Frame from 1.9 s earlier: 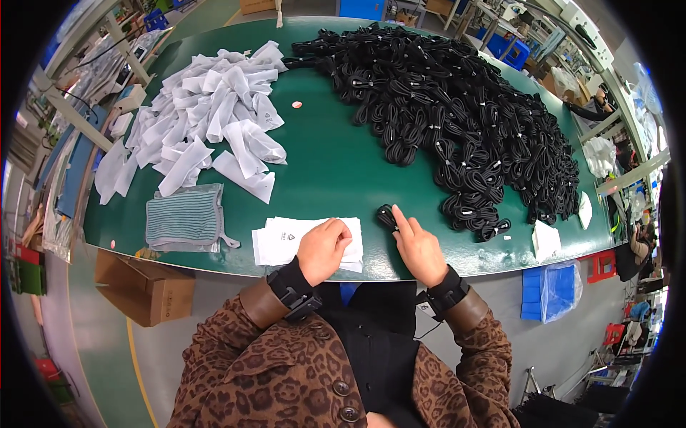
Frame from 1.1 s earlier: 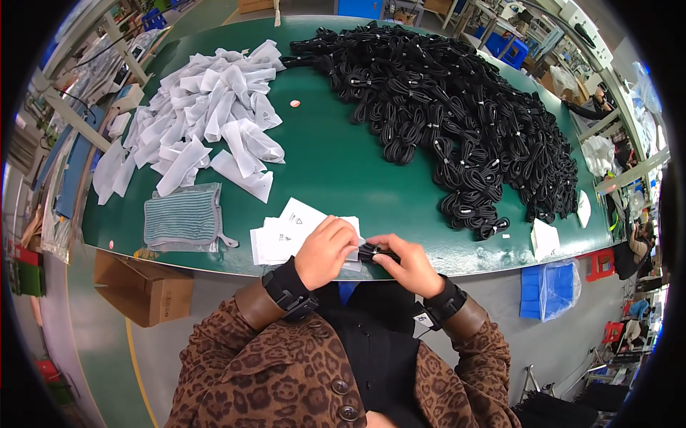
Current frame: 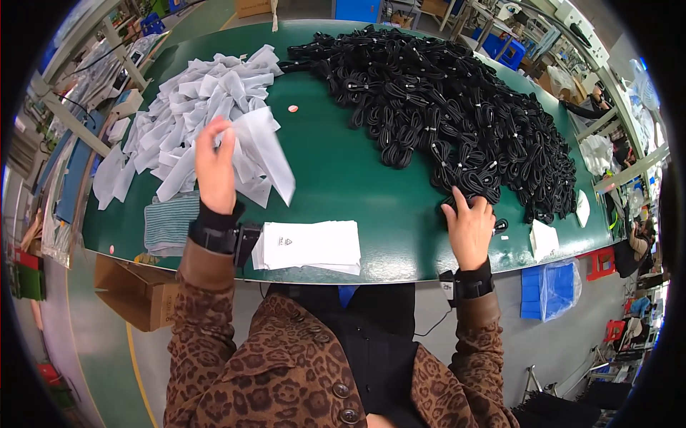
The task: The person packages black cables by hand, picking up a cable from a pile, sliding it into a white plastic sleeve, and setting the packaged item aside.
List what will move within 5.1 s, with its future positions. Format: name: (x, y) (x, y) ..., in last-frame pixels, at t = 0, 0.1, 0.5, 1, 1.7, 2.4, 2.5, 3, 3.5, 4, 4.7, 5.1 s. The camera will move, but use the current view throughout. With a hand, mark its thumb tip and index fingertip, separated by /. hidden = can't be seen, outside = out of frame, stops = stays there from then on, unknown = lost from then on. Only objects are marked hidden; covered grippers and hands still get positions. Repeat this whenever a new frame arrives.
coiled black cable: hidden hidden (443, 219) (443, 226) (410, 232) (377, 261) (379, 258) (317, 175) hidden hidden hidden hidden
white plastic sleeve: (311, 244) (311, 244) (311, 244) (291, 242) (291, 243) (309, 230) (314, 229) (310, 188) (283, 165) hidden hidden hidden
coiled black cable: hidden hidden hidden hidden (437, 215) (437, 215) (437, 215) (437, 215) (426, 218) (423, 221) (431, 227) (432, 223)
left hand: (243, 137)/(248, 128) (259, 160)/(252, 145) (350, 253)/(348, 246) (343, 245)/(339, 244) (341, 244)/(335, 241) (352, 252)/(351, 248) (356, 256)/(356, 252) (303, 172)/(302, 172) (264, 136)/(271, 138) (249, 211)/(273, 168) (231, 152)/(248, 131) (251, 191)/(259, 163)
right hand: (444, 208)/(455, 200) (448, 212)/(460, 207) (436, 232)/(441, 228) (441, 231)/(455, 226) (428, 238)/(424, 226) (384, 257)/(377, 247) (383, 254)/(378, 242) (404, 227)/(399, 213) (438, 218)/(437, 206) (414, 231)/(421, 219) (421, 237)/(425, 216) (417, 236)/(422, 207)

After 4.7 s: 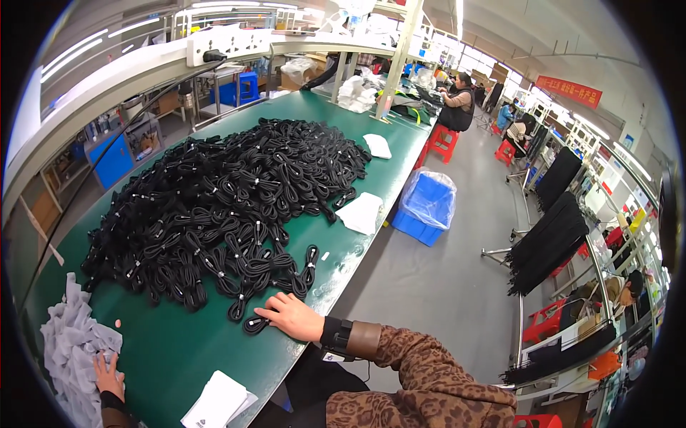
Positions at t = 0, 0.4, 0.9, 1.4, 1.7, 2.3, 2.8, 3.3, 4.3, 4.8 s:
coiled black cable: (260, 322) (256, 321) (251, 310) (230, 380) (233, 388) (219, 387) (211, 386) (203, 383) hidden hidden
white plastic sleeve: (215, 401) (215, 401) (215, 401) (212, 413) (211, 413) (194, 409) (218, 389) (219, 385) (126, 367) (126, 367)
coiled black cable: (241, 303) (241, 303) (241, 303) (241, 303) (241, 303) (241, 303) (241, 303) (241, 303) (245, 341) (241, 356)
left hand: (123, 381)/(115, 357) (156, 403)/(139, 381) (229, 396)/(222, 389) (237, 386)/(233, 387) (235, 388)/(231, 389) (224, 384)/(218, 385) (214, 381)/(210, 382) (207, 377)/(207, 378) (241, 385)/(234, 384) (236, 384)/(231, 386)
right hand: (274, 324)/(258, 310) (269, 327)/(248, 309) (273, 308)/(256, 297) (267, 362)/(241, 361) (271, 367)/(244, 370) (244, 378)/(227, 373) (231, 367)/(220, 359) (225, 371)/(217, 362) (259, 335)/(241, 330) (257, 353)/(238, 343)

